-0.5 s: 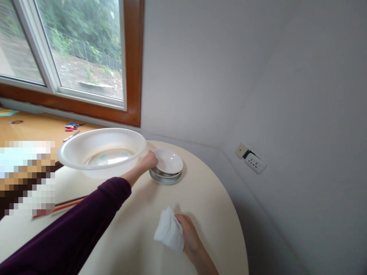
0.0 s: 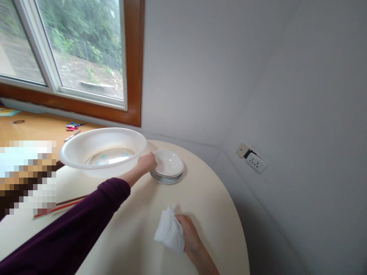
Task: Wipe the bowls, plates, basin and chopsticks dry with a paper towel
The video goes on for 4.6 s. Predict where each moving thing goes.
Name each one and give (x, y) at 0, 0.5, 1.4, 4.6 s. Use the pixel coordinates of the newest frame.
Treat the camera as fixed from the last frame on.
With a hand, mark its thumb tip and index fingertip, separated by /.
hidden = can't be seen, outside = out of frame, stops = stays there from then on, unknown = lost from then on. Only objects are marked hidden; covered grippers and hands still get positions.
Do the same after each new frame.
white paper towel: (170, 231) (170, 231) (169, 236) (168, 211)
dark brown chopstick: (69, 201) (69, 201) (69, 201) (107, 155)
left hand: (156, 161)/(153, 158) (157, 163)/(154, 160) (162, 170)/(162, 172) (59, 171)/(55, 176)
right hand: (176, 215)/(175, 221) (176, 215)/(175, 220) (174, 218)/(172, 221) (172, 201)/(168, 200)

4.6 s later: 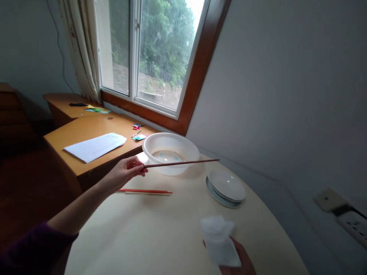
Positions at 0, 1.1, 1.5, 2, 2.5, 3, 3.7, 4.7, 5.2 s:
white paper towel: (220, 240) (228, 179) (251, 186) (281, 193) (281, 185) (267, 180) (226, 181) (224, 177) (221, 173)
dark brown chopstick: (179, 163) (255, 173) (233, 179) (215, 148) (218, 169) (216, 160) (198, 158) (213, 170) (214, 183)
left hand: (148, 166)/(143, 168) (219, 176)/(218, 183) (201, 167)/(194, 174) (184, 147)/(184, 158) (187, 155)/(186, 165) (188, 140)/(189, 149) (204, 154)/(203, 163) (211, 169)/(206, 174) (213, 180)/(210, 179)
right hand: (227, 232)/(218, 225) (236, 163)/(235, 179) (268, 172)/(265, 188) (309, 188)/(296, 193) (307, 185)/(286, 172) (266, 173)/(252, 182) (229, 171)/(223, 182) (230, 163)/(224, 170) (223, 164)/(220, 175)

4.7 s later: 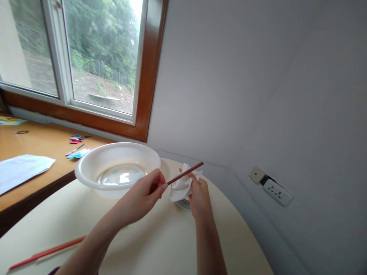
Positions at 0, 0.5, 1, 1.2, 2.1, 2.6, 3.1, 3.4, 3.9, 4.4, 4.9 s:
white paper towel: (183, 186) (179, 182) (176, 183) (174, 181) (181, 186) (181, 184) (183, 174) (191, 173) (193, 182) (195, 173) (218, 182)
dark brown chopstick: (169, 183) (172, 198) (167, 182) (163, 177) (166, 180) (166, 181) (156, 187) (152, 190) (150, 185) (148, 185) (151, 182)
left hand: (166, 184)/(162, 191) (170, 197)/(167, 196) (167, 183)/(161, 195) (165, 178)/(159, 191) (166, 179)/(163, 177) (166, 180)/(162, 188) (165, 182)/(157, 191) (161, 182)/(155, 194) (157, 185)/(146, 194) (158, 182)/(147, 192) (157, 182)/(148, 189)
right hand: (187, 170)/(183, 177) (180, 172)/(179, 186) (186, 172)/(182, 174) (186, 171)/(182, 170) (186, 178)/(182, 173) (185, 177)/(174, 174) (182, 172)/(189, 168) (191, 172)/(194, 169) (195, 179)/(196, 174) (193, 174)/(195, 172) (217, 173)/(217, 176)

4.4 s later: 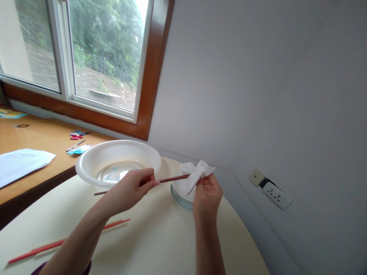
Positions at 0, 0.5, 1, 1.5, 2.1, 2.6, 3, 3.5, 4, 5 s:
white paper towel: (197, 173) (219, 183) (204, 186) (231, 194) (219, 192) stops
dark brown chopstick: (149, 183) (152, 181) (158, 182) (193, 179) (188, 180) (187, 179) (187, 179) (186, 179) (186, 179) (187, 182)
left hand: (159, 181)/(148, 190) (159, 181)/(149, 187) (161, 183)/(155, 189) (152, 178)/(151, 185) (143, 181)/(153, 181) (144, 182)/(152, 180) (143, 181)/(150, 180) (144, 180)/(150, 178) (143, 180)/(149, 179) (143, 187)/(147, 186)
right hand: (195, 174)/(197, 172) (219, 174)/(219, 177) (198, 173)/(194, 176) (240, 173)/(234, 178) (226, 172)/(223, 177) (221, 171)/(219, 176) stops

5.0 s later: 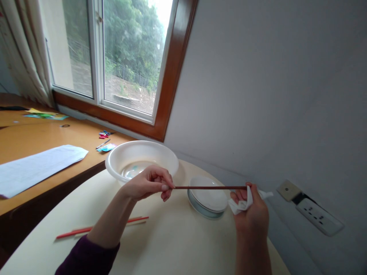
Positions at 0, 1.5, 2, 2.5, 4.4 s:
white paper towel: (243, 202) (244, 202) (269, 223) outside hidden
dark brown chopstick: (210, 188) (211, 190) (254, 194) (230, 265) (223, 262)
red-orange chopstick: (91, 228) (91, 228) (91, 228) (91, 228) (107, 224)
left hand: (168, 189)/(171, 188) (168, 194)/(173, 191) (163, 163)/(165, 160) (143, 151)/(141, 147) (64, 232)/(67, 232)
right hand: (250, 180)/(247, 186) (251, 181)/(249, 186) (280, 195)/(270, 198) outside/(221, 259) unknown

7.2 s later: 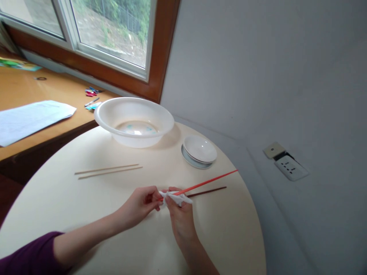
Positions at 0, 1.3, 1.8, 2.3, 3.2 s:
white paper towel: (175, 198) (221, 190) (215, 193) (168, 223) (177, 200)
red-orange chopstick: (196, 186) (182, 187) (174, 179) (139, 178) (154, 208)
left hand: (163, 202)/(156, 205) (153, 190)/(144, 198) (142, 173)/(141, 175) (139, 170)/(141, 177) (161, 199)/(153, 211)
right hand: (167, 196)/(170, 188) (221, 183)/(220, 182) (211, 184)/(210, 185) (164, 217)/(157, 207) (170, 201)/(173, 181)

